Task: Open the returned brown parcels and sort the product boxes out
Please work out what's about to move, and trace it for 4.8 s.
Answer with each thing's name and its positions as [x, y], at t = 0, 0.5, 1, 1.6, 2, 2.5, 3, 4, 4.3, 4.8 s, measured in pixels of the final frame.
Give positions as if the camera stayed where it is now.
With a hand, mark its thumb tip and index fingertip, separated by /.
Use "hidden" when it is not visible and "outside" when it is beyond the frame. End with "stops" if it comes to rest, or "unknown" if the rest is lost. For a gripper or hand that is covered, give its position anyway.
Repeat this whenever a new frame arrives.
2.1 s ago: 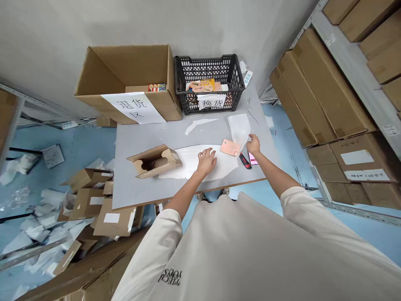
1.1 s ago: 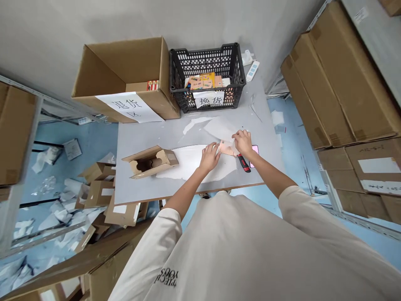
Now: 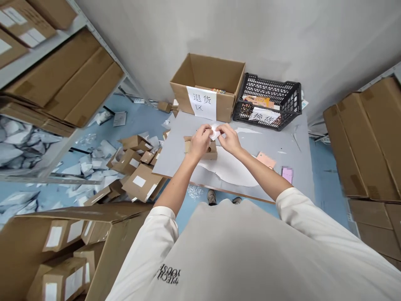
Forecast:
white foam wrap: [214, 132] [196, 147] [201, 145] stops
flat pink product box with blue landscape picture: [266, 160] [266, 160] [266, 160] [266, 160] [266, 160] [264, 159] [266, 158] [247, 159] [244, 155] [241, 159]
left hand: [205, 135]/[212, 135] [199, 152]/[202, 150] [198, 151]/[204, 146] [228, 150]/[234, 149] [249, 163]/[253, 162] [253, 169]/[258, 165] [250, 163]/[250, 165] [242, 160]/[241, 160] [244, 157]/[241, 161] [239, 154]/[236, 159]
right hand: [217, 133]/[213, 132] [207, 148]/[204, 148] [206, 151]/[204, 153] [242, 151]/[236, 150] [265, 168]/[262, 164] [267, 169]/[263, 165] [262, 164]/[257, 161] [251, 160]/[248, 162] [243, 164]/[241, 160] [248, 162]/[249, 163]

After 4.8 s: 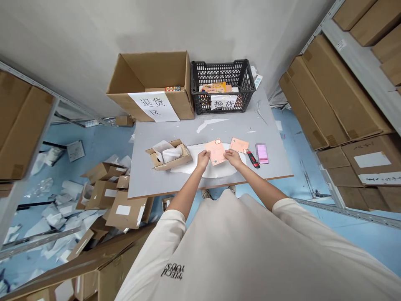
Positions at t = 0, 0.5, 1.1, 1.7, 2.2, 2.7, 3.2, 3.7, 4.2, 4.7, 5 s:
flat pink product box with blue landscape picture: [216, 152] [212, 145] [216, 144] [220, 112] [215, 91] [205, 87] stops
flat pink product box with green picture: [239, 145] [239, 145] [239, 145] [239, 145] [239, 145] [239, 145] [238, 145] [238, 146] [236, 147] [227, 146] [228, 148]
left hand: [211, 149]/[211, 154] [215, 147]/[215, 152] [212, 147]/[211, 150] [218, 119]/[215, 118] [214, 99]/[209, 97] [214, 114]/[212, 113] [222, 143]/[220, 141] [231, 150]/[230, 148] [236, 151]/[234, 147] [218, 145]/[218, 145] [220, 152]/[220, 149]
right hand: [222, 153]/[223, 153] [216, 156]/[213, 153] [221, 150]/[225, 150] [225, 116]/[228, 116] [222, 97]/[224, 96] [230, 112]/[231, 111] [238, 149]/[239, 148] [247, 150]/[246, 148] [246, 147]/[245, 144] [240, 146]/[236, 145] [240, 153]/[236, 150]

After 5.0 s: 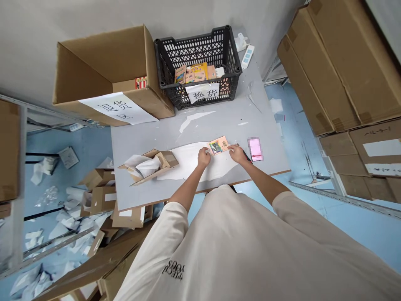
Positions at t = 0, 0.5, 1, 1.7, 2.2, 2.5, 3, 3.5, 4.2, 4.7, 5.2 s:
flat pink product box with green picture: [218, 145] [223, 146] [218, 156] [215, 149] [208, 142] [210, 149] [208, 146] [203, 148] [203, 130] [199, 100] [192, 77]
left hand: [208, 153]/[209, 149] [215, 155]/[215, 147] [214, 163]/[212, 160] [208, 154]/[207, 152] [205, 149]/[206, 152] [203, 150]/[204, 153] [209, 148]/[210, 151] [196, 150]/[197, 152] [197, 147]/[194, 143] [194, 110]/[192, 110] [190, 96]/[182, 89]
right hand: [230, 152]/[226, 149] [224, 153]/[225, 150] [223, 158]/[223, 154] [217, 152]/[219, 151] [210, 156]/[207, 153] [217, 151]/[216, 149] [209, 157]/[206, 154] [210, 156]/[211, 156] [202, 143]/[207, 141] [201, 104]/[205, 105] [200, 91]/[201, 87]

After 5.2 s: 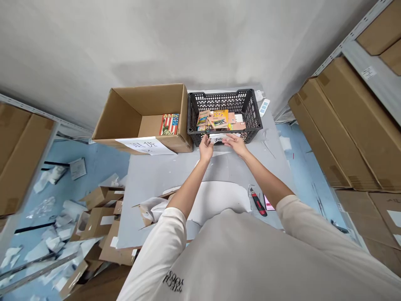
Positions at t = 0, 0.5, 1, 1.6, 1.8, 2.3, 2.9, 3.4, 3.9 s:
white foam wrap: [154, 207] [154, 207] [154, 207] [163, 208] [161, 206] [119, 238] hidden hidden hidden
small opened cardboard box: [155, 210] [155, 210] [155, 210] [176, 196] [179, 192] [153, 201] [133, 210] stops
left hand: [214, 140]/[207, 133] [202, 158]/[201, 153] [168, 201]/[170, 196] [164, 216]/[160, 211] [159, 217]/[154, 213] [125, 251]/[122, 249] [83, 300]/[75, 294] outside outside
right hand: [224, 139]/[225, 134] [215, 156]/[216, 154] [195, 190]/[194, 189] [176, 212]/[179, 204] [181, 206]/[180, 201] [146, 224]/[148, 223] [99, 267]/[98, 261] [89, 298]/[86, 298] outside

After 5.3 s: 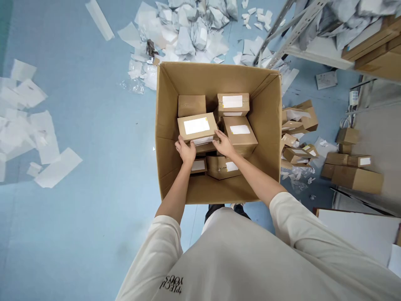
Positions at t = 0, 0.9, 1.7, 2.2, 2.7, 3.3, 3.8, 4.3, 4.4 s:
small brown parcel with white label: [197, 129] [367, 177] [363, 267] [365, 273] stops
left hand: [191, 143]/[179, 135] [315, 178]/[322, 155] [338, 252]/[349, 243] [338, 244]/[347, 232] [296, 196]/[301, 181] [218, 161]/[217, 150] [200, 151]/[193, 145] [194, 152]/[187, 148] [195, 153]/[187, 148]
right hand: [212, 140]/[212, 130] [353, 201]/[366, 188] [338, 273]/[343, 268] [347, 265]/[348, 257] [316, 208]/[315, 197] [241, 161]/[236, 154] [214, 157]/[213, 148] [214, 152]/[216, 145] [215, 151]/[217, 145]

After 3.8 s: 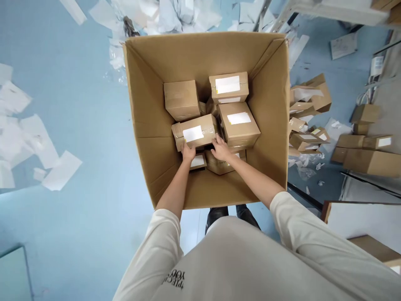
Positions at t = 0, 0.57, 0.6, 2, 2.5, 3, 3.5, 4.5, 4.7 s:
long taped brown parcel with white label: [195, 133] [195, 133] [196, 133] [385, 225] [388, 239] [385, 239] stops
bulky brown parcel with white label: [239, 124] [239, 124] [239, 124] [239, 124] [239, 124] [239, 124] [238, 122] [233, 141] [245, 154]
left hand: [196, 146]/[188, 140] [189, 148]/[181, 144] [190, 148]/[181, 144] [361, 220]/[374, 214] [353, 216]/[365, 208] [255, 167]/[257, 156] [231, 151]/[233, 136] [224, 141]/[222, 125] [236, 143]/[238, 124]
right hand: [211, 151]/[210, 141] [210, 146]/[213, 138] [211, 145]/[214, 138] [374, 247]/[376, 238] [369, 239]/[372, 230] [283, 177]/[280, 165] [243, 142]/[248, 132] [245, 139]/[249, 130] [263, 143]/[268, 131]

